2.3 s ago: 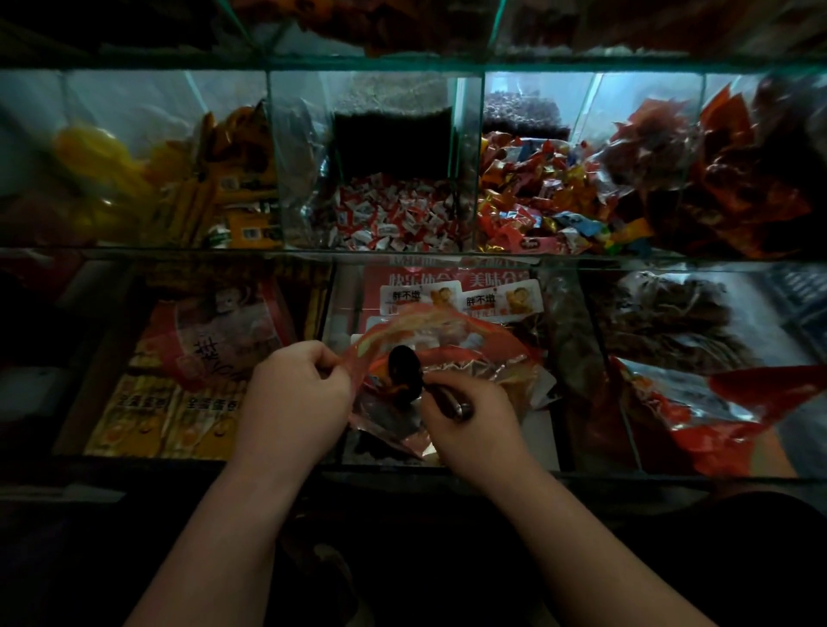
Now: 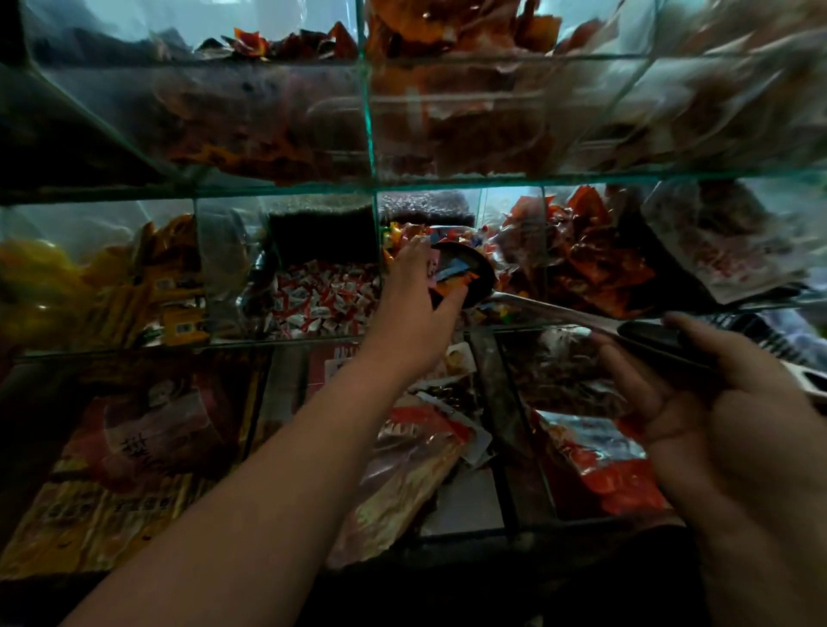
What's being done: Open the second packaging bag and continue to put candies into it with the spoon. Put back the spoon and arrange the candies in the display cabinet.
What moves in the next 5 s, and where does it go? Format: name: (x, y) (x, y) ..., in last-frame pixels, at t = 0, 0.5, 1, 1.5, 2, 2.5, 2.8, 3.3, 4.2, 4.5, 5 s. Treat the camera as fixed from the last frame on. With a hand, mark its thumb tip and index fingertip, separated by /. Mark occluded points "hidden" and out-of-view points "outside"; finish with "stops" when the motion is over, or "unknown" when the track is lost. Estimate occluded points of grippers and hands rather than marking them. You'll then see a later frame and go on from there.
black spoon with long metal handle: (607, 327) (512, 283) (523, 382) (322, 318) (326, 295) hidden hidden hidden hidden hidden hidden
clear plastic tray: (426, 136) (426, 136) (426, 136) (426, 136) (426, 136) (426, 136) (426, 136) (504, 121) (495, 126) (501, 122) (502, 124)
small bunch of colorful wrapped candies: (448, 270) (458, 300) hidden hidden hidden hidden hidden hidden hidden hidden hidden
left hand: (463, 280)/(433, 238) (451, 303)/(438, 267) (500, 372)/(523, 378) (346, 300)/(360, 320) (282, 331)/(266, 319) (372, 257)/(368, 251) (449, 115)/(451, 88) (518, 116)/(510, 67) (520, 112)/(526, 84) (541, 111)/(540, 97) (518, 96)/(528, 94)
right hand: (669, 320)/(654, 316) (508, 318)/(499, 295) (582, 418)/(555, 383) (389, 359)/(377, 320) (350, 312)/(346, 306) (391, 188)/(415, 165) (617, 29)/(633, 9) (563, 104)/(583, 57) (552, 101)/(577, 78) (564, 106)/(590, 66) (555, 90)/(555, 75)

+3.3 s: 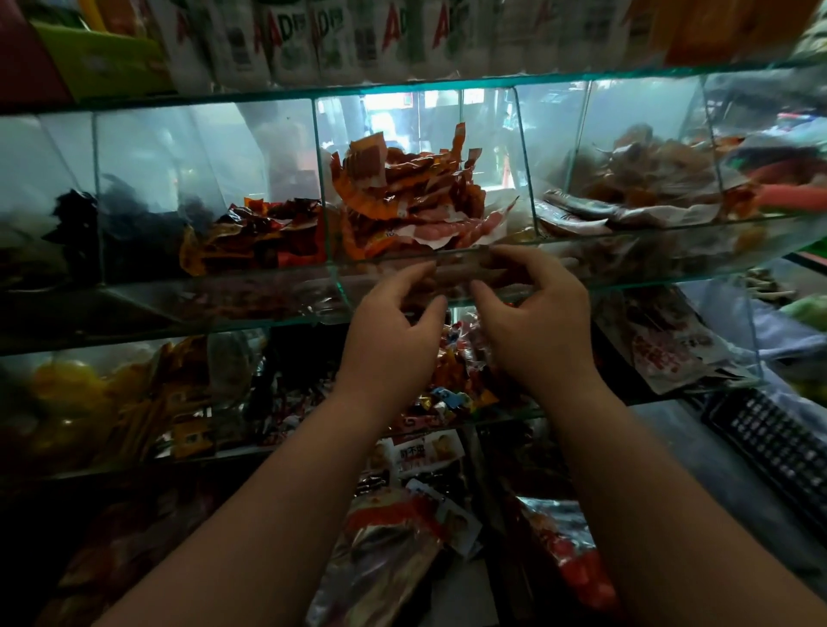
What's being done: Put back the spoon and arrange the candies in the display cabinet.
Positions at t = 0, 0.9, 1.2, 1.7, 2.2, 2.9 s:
clear plastic tray: (442, 278) (437, 280) (441, 278) (441, 280) (439, 279) (436, 353)
left hand: (442, 291)/(435, 256) (447, 282)/(449, 264) (463, 281)/(460, 272) (443, 274)/(450, 272) (449, 280)/(451, 275) (396, 385)/(394, 369)
right hand: (473, 281)/(484, 250) (467, 277)/(483, 261) (475, 282)/(487, 259) (467, 272)/(463, 268) (462, 276)/(463, 269) (493, 366)/(488, 360)

